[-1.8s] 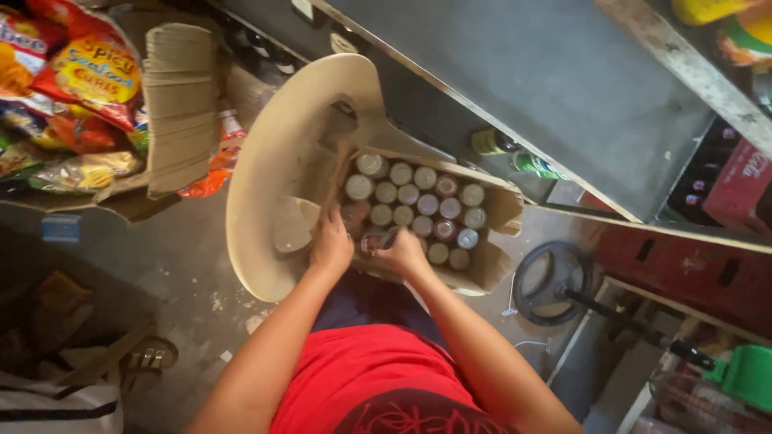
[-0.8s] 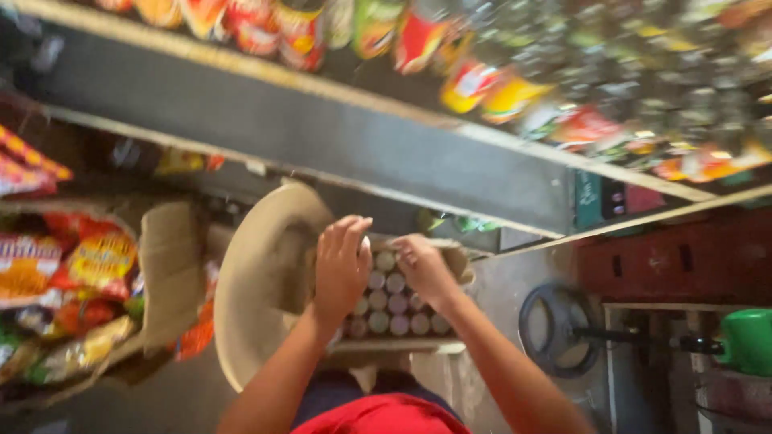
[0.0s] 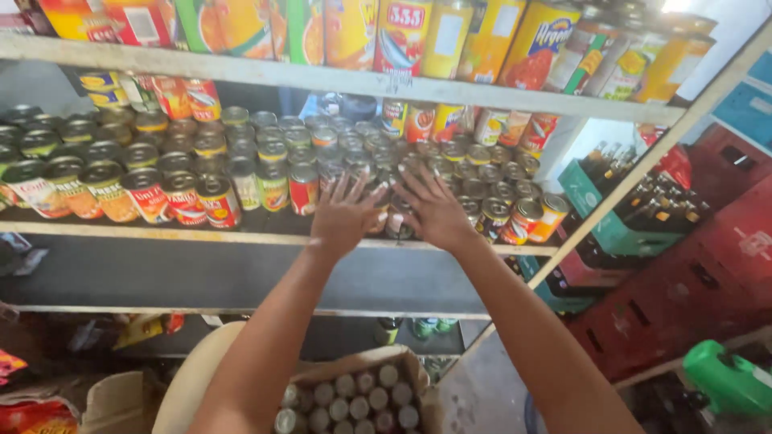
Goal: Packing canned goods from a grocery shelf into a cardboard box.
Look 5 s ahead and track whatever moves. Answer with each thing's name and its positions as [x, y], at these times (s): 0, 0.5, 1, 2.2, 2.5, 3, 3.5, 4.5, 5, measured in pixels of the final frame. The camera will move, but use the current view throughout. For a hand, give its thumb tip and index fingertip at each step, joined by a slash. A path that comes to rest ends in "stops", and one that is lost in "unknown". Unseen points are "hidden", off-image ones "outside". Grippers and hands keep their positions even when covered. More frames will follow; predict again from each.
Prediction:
yellow-label can with silver lid: [378, 217] [375, 215] [376, 223] [322, 346] [269, 429] outside [303, 419] [321, 386] [311, 387]
yellow-label pull-tab can: [402, 221] [402, 215] [405, 212] [370, 337] [350, 393] [324, 385] [349, 386] [308, 373] [308, 373]
red and white can: hidden hidden hidden [382, 366] [359, 419] hidden hidden [378, 421] [370, 424]
left hand: [379, 213]/[383, 182] [390, 231]/[381, 188] [392, 237]/[376, 195] [336, 364]/[311, 334] [287, 433]/[254, 417] outside [316, 428]/[293, 402] [325, 403]/[320, 377] [307, 405]/[315, 380]
right hand: [400, 217]/[395, 180] [395, 228]/[396, 189] [399, 230]/[405, 186] [363, 358]/[366, 317] [342, 407]/[340, 374] [320, 398]/[315, 365] [337, 395]/[336, 361] [373, 398]/[383, 400] [363, 408]/[369, 414]

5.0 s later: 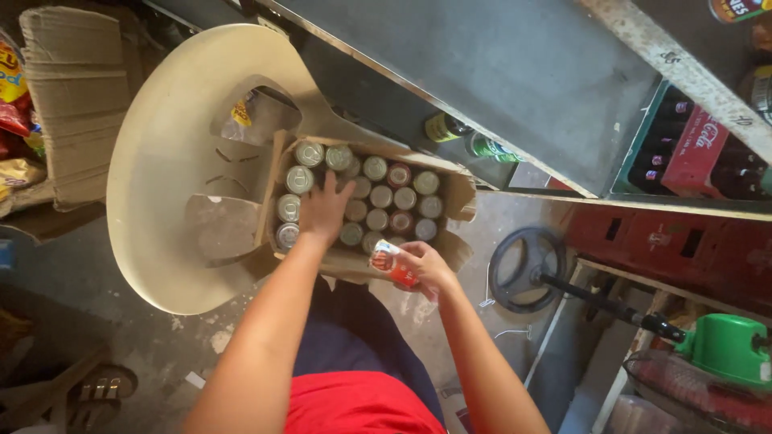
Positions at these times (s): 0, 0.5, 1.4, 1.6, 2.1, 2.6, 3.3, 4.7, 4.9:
yellow-label can with silver lid: [343, 187] [347, 186] [342, 190] [345, 189] [337, 190] [321, 206] stops
red and white can: [396, 264] [386, 235] [375, 215] [374, 211] [378, 222] [333, 222] [368, 238] hidden hidden
left hand: [333, 204]/[350, 181] [359, 211]/[375, 200] [345, 199]/[331, 179] [356, 205]/[331, 182] [353, 207]/[316, 179] [308, 251]/[284, 221] [351, 244]/[340, 216] [506, 176]/[566, 91] [716, 92]/outside
right hand: [396, 249]/[397, 250] [382, 243]/[396, 222] [372, 223]/[384, 198] [370, 218]/[383, 198] [375, 231]/[385, 207] [329, 227]/[343, 204] [366, 243]/[381, 207] [576, 219]/[595, 186] outside

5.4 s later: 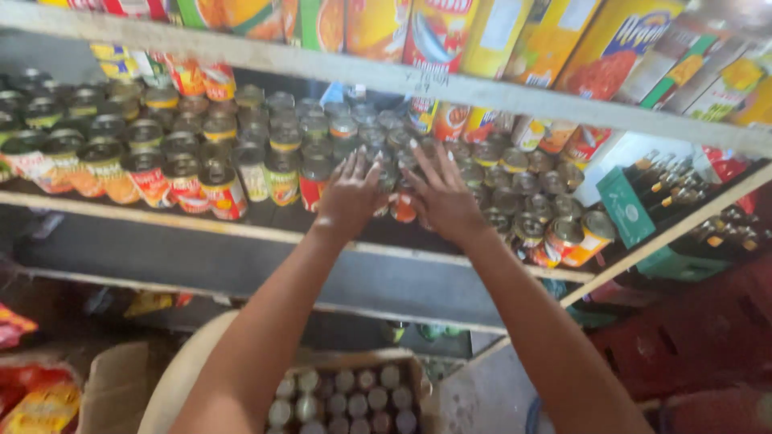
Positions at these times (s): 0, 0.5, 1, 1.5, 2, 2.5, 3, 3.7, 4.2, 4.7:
can with greenish-gold lid: [379, 195] [377, 194] [381, 191] [386, 193] [377, 185] [318, 293] [323, 399] [327, 420] [333, 377] [336, 379]
orange-label can: [404, 203] [403, 204] [408, 203] [410, 206] [413, 190] [386, 263] [365, 384] [341, 359] [338, 357] [337, 354]
small dark multicolored can: hidden hidden hidden hidden [430, 226] [402, 299] [386, 415] hidden hidden hidden
left hand: [393, 197]/[376, 156] [394, 202]/[381, 162] [393, 203]/[385, 158] [399, 214]/[384, 168] [397, 203]/[369, 154] [346, 301]/[303, 270] [338, 407]/[311, 381] [332, 432]/[313, 399] [337, 387]/[317, 360] [329, 382]/[327, 359]
right hand: [408, 203]/[405, 169] [399, 211]/[400, 176] [408, 208]/[411, 171] [402, 210]/[408, 174] [402, 214]/[423, 172] [381, 283]/[393, 239] [372, 404]/[363, 364] [346, 369]/[343, 346] [351, 359]/[345, 339] [347, 361]/[341, 337]

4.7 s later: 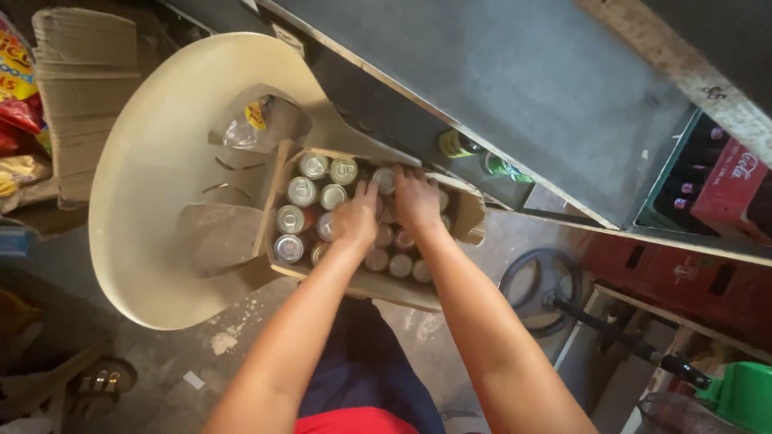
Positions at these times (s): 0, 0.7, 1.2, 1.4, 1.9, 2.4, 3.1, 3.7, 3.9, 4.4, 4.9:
black, yellow and white can: hidden [367, 261] [345, 291] [349, 285] [333, 277] [342, 271] [354, 235] hidden hidden hidden hidden
small dark multicolored can: hidden [408, 226] [411, 269] [393, 257] [366, 233] [359, 229] [382, 240] hidden hidden hidden hidden
left hand: [365, 213]/[372, 183] [374, 232]/[349, 205] [333, 257]/[353, 268] [345, 291]/[346, 271] [341, 294]/[317, 266] [350, 291]/[331, 249] [354, 257]/[344, 243] [411, 268]/[411, 233] [528, 286]/[564, 245] outside outside
right hand: [394, 196]/[399, 164] [402, 210]/[410, 194] [422, 260]/[419, 258] [389, 264]/[397, 241] [352, 231]/[373, 208] [342, 240]/[382, 203] [379, 239]/[393, 232] [439, 251]/[446, 238] [552, 269]/[567, 251] outside outside

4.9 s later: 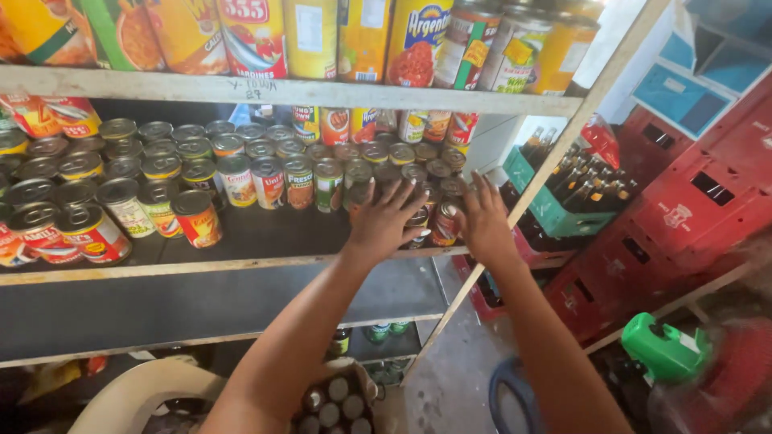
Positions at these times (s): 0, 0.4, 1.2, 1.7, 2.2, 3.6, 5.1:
gold-lidded can and green can bunch: [416, 223] [410, 244] [341, 294] [324, 313] [321, 325] [307, 340] outside
orange and red can bunch: [358, 201] [358, 201] [358, 201] [346, 202] [358, 208] [367, 206] [339, 427]
left hand: [420, 235]/[425, 197] [417, 262]/[415, 222] [340, 324]/[324, 280] [324, 343]/[306, 301] [323, 354]/[303, 312] [309, 359]/[288, 324] outside/[234, 429]
right hand: [457, 215]/[462, 179] [436, 202]/[433, 170] [365, 195]/[350, 159] [347, 222]/[344, 189] [353, 217]/[350, 184] [357, 221]/[367, 181] [314, 429]/[319, 399]

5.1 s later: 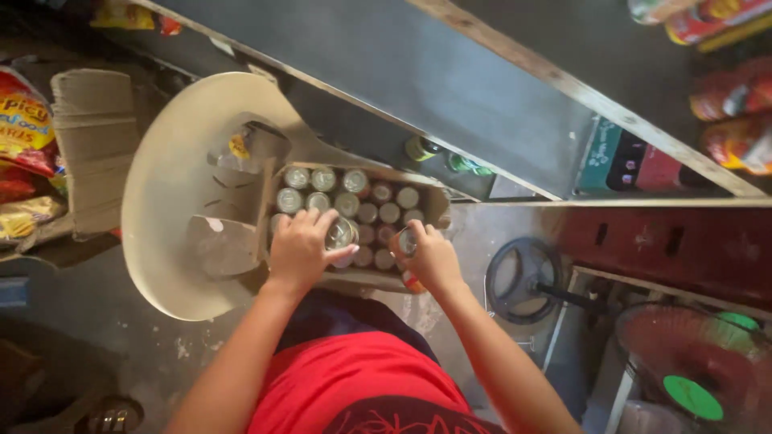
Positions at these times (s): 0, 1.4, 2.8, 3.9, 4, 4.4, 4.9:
gold-lidded can and green can bunch: [339, 235] [381, 225] [369, 272] [375, 245] [376, 246] [373, 236] hidden
orange and red can bunch: [410, 251] [417, 237] [393, 250] [403, 258] [405, 263] hidden hidden
left hand: [355, 248]/[332, 212] [394, 242]/[385, 209] [369, 256]/[352, 261] [386, 270]/[373, 256] [381, 263]/[375, 256] [383, 263]/[375, 245] [458, 132]/[468, 93]
right hand: [396, 248]/[412, 224] [414, 225]/[420, 191] [389, 233]/[382, 240] [402, 247]/[397, 260] [404, 251]/[397, 260] [407, 243]/[399, 247] [462, 181]/[446, 169]

